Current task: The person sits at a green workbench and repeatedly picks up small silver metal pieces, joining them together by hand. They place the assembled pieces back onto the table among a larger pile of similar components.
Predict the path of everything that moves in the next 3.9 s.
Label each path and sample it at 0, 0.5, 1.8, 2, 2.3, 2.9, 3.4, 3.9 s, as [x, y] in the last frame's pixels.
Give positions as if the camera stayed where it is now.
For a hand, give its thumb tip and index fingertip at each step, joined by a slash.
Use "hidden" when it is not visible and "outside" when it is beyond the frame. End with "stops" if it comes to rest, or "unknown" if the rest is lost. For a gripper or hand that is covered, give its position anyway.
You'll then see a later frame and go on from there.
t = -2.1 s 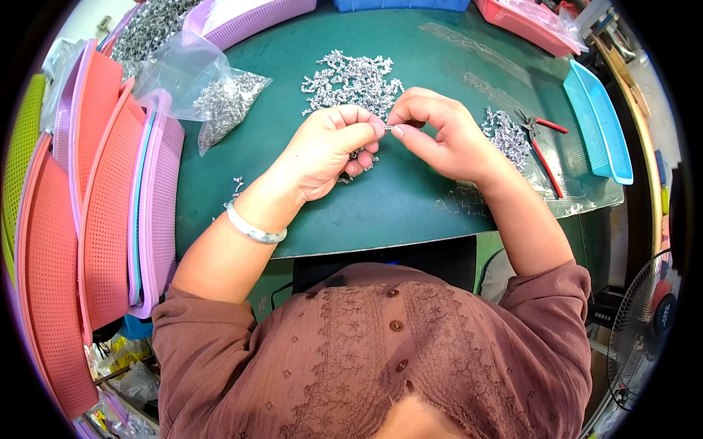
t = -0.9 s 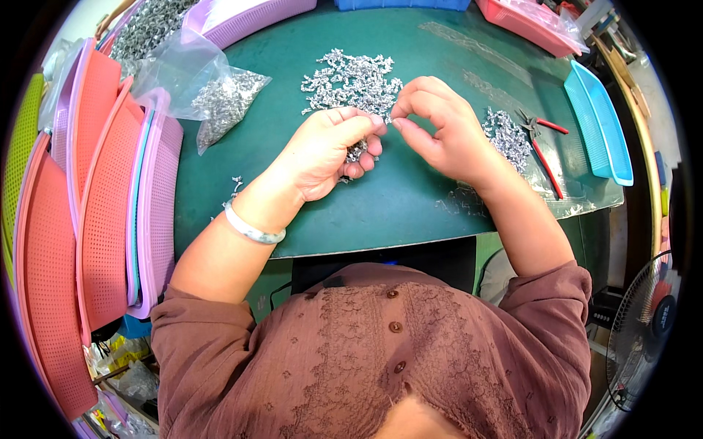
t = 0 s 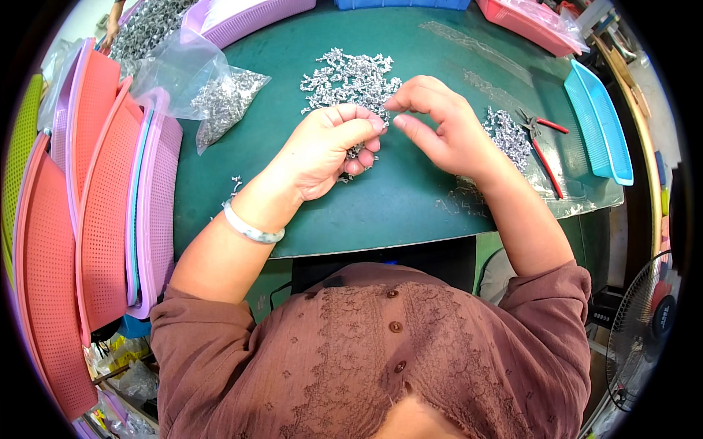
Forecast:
small silver metal piece: hidden [390, 125] [384, 124] [415, 139] [434, 162] hidden hidden hidden
left hand: [376, 124]/[381, 128] [369, 117]/[374, 123] [372, 118]/[380, 127] [370, 118]/[379, 126] [372, 119]/[378, 127] [379, 122]/[381, 136] [379, 130]/[382, 131] [384, 137]/[383, 131]
right hand: [405, 120]/[397, 111] [408, 123]/[403, 117] [398, 129]/[400, 123] [428, 139]/[432, 134] [410, 132]/[410, 120] [399, 131]/[399, 125] stops

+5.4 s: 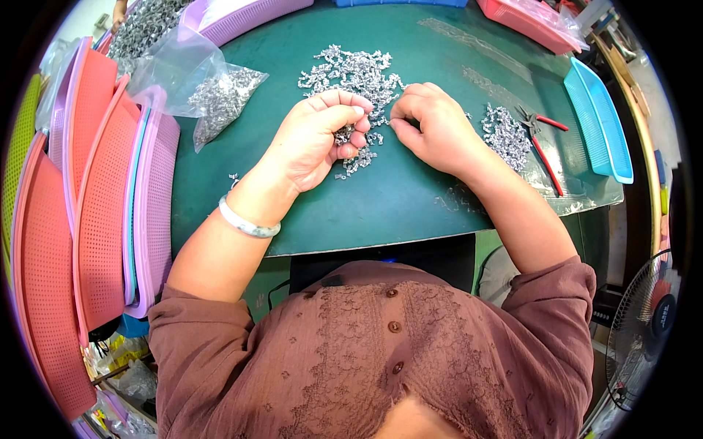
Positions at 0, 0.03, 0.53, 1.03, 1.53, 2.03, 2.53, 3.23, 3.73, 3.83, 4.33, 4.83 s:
handful of silver metal pieces: [344, 135] [344, 135] [349, 140] [352, 148] [352, 147] [347, 127] [350, 143] [265, 155] [210, 167] [191, 130] hidden hidden
left hand: [360, 109]/[369, 109] [360, 111]/[370, 109] [367, 109]/[376, 119] [376, 122]/[379, 126] [375, 117]/[378, 121] [353, 104]/[363, 103] [372, 112]/[374, 121] [303, 116]/[306, 125] [210, 132]/[228, 133] [180, 102]/[203, 98] [142, 24]/[148, 19] [175, 10]/[175, 10]
right hand: [398, 124]/[400, 123] [398, 123]/[400, 122] [399, 112]/[400, 108] [395, 123]/[396, 112] [394, 123]/[395, 113] [391, 124]/[390, 115] [392, 121]/[397, 112] [391, 137]/[390, 128] [389, 146]/[388, 137] [388, 144]/[387, 135] [386, 143]/[385, 135] [396, 134]/[392, 125]

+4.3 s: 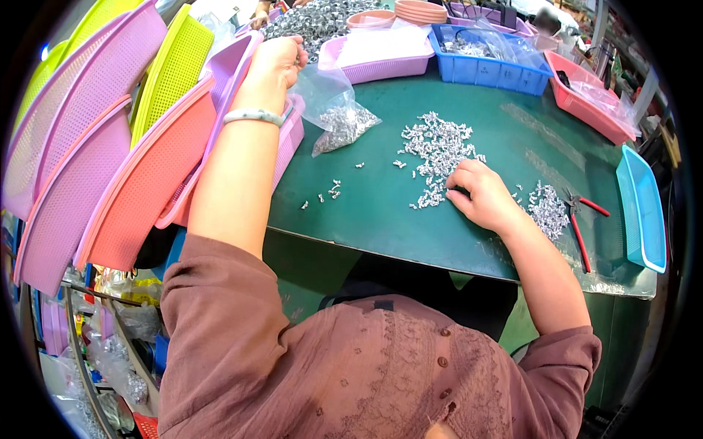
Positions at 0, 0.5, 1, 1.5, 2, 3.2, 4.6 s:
left hand: [299, 44]/[303, 42] [328, 46]/[325, 45] [461, 168]/[467, 162] [459, 172]/[459, 172] [453, 163]/[451, 167] [454, 165]/[458, 172] [453, 173]/[455, 179]
right hand: [453, 195]/[454, 188] [462, 189]/[461, 183] [471, 176]/[466, 168] [473, 167]/[466, 159] [468, 169]/[464, 172] [467, 176]/[463, 170] [467, 179]/[466, 171]

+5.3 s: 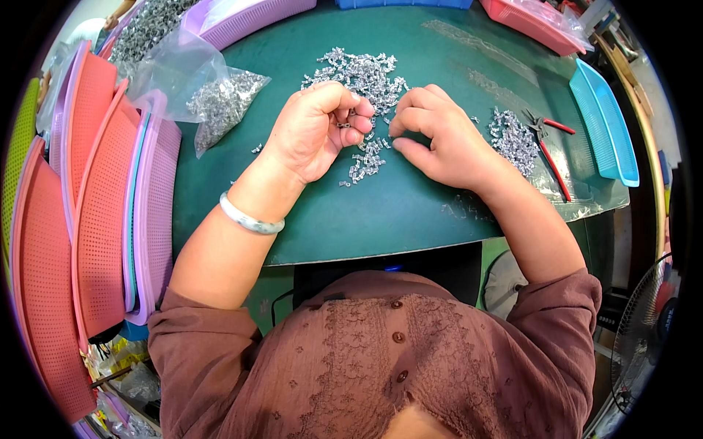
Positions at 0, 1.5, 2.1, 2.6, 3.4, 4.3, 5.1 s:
left hand: [353, 94]/[347, 104] [368, 102]/[373, 103] [391, 120]/[393, 129] [375, 106]/[383, 112] [371, 105]/[377, 109] [379, 113]/[380, 120] [391, 126]/[390, 126]
right hand: [407, 139]/[401, 134] [401, 135]/[402, 131] [417, 123]/[413, 114] [446, 124]/[445, 121] [396, 126]/[397, 121] [404, 127]/[404, 121] [410, 129]/[407, 122]

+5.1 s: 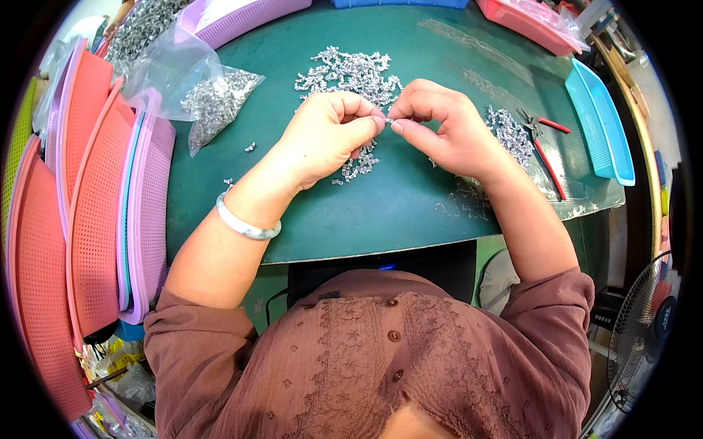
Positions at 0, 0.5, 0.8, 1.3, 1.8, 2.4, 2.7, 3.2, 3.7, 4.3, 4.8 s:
small silver metal piece: [389, 121] [397, 126] [422, 141] [422, 141] [422, 141] [416, 142] [396, 127] [378, 120] [380, 123] [381, 121] hidden
left hand: [384, 124]/[383, 124] [377, 121]/[382, 119] [358, 114]/[365, 113] [357, 114]/[365, 115] [362, 118]/[369, 120] [363, 121]/[370, 124] [375, 129]/[379, 132] [374, 121]/[379, 129] [378, 129]/[380, 128] [374, 124]/[377, 123] [346, 110]/[355, 102]
right hand: [403, 127]/[400, 120] [412, 131]/[410, 125] [456, 135]/[448, 125] [438, 143]/[433, 134] [438, 134]/[437, 129] [427, 141]/[429, 138] [408, 128]/[411, 123] [397, 119]/[394, 116] [392, 125]/[394, 126] [395, 127]/[391, 119] [401, 131]/[397, 125]

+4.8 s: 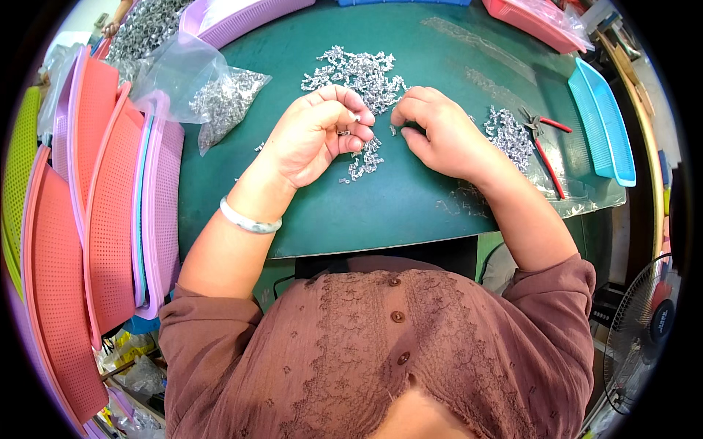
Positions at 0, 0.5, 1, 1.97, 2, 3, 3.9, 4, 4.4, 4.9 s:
left hand: [352, 112]/[361, 104] [371, 117]/[375, 121] [378, 124]/[381, 129] [359, 99]/[395, 110] [359, 99]/[395, 110] [355, 93]/[398, 105] [360, 93]/[399, 102] [361, 96]/[399, 107] [363, 101]/[398, 110] [376, 116]/[385, 123]

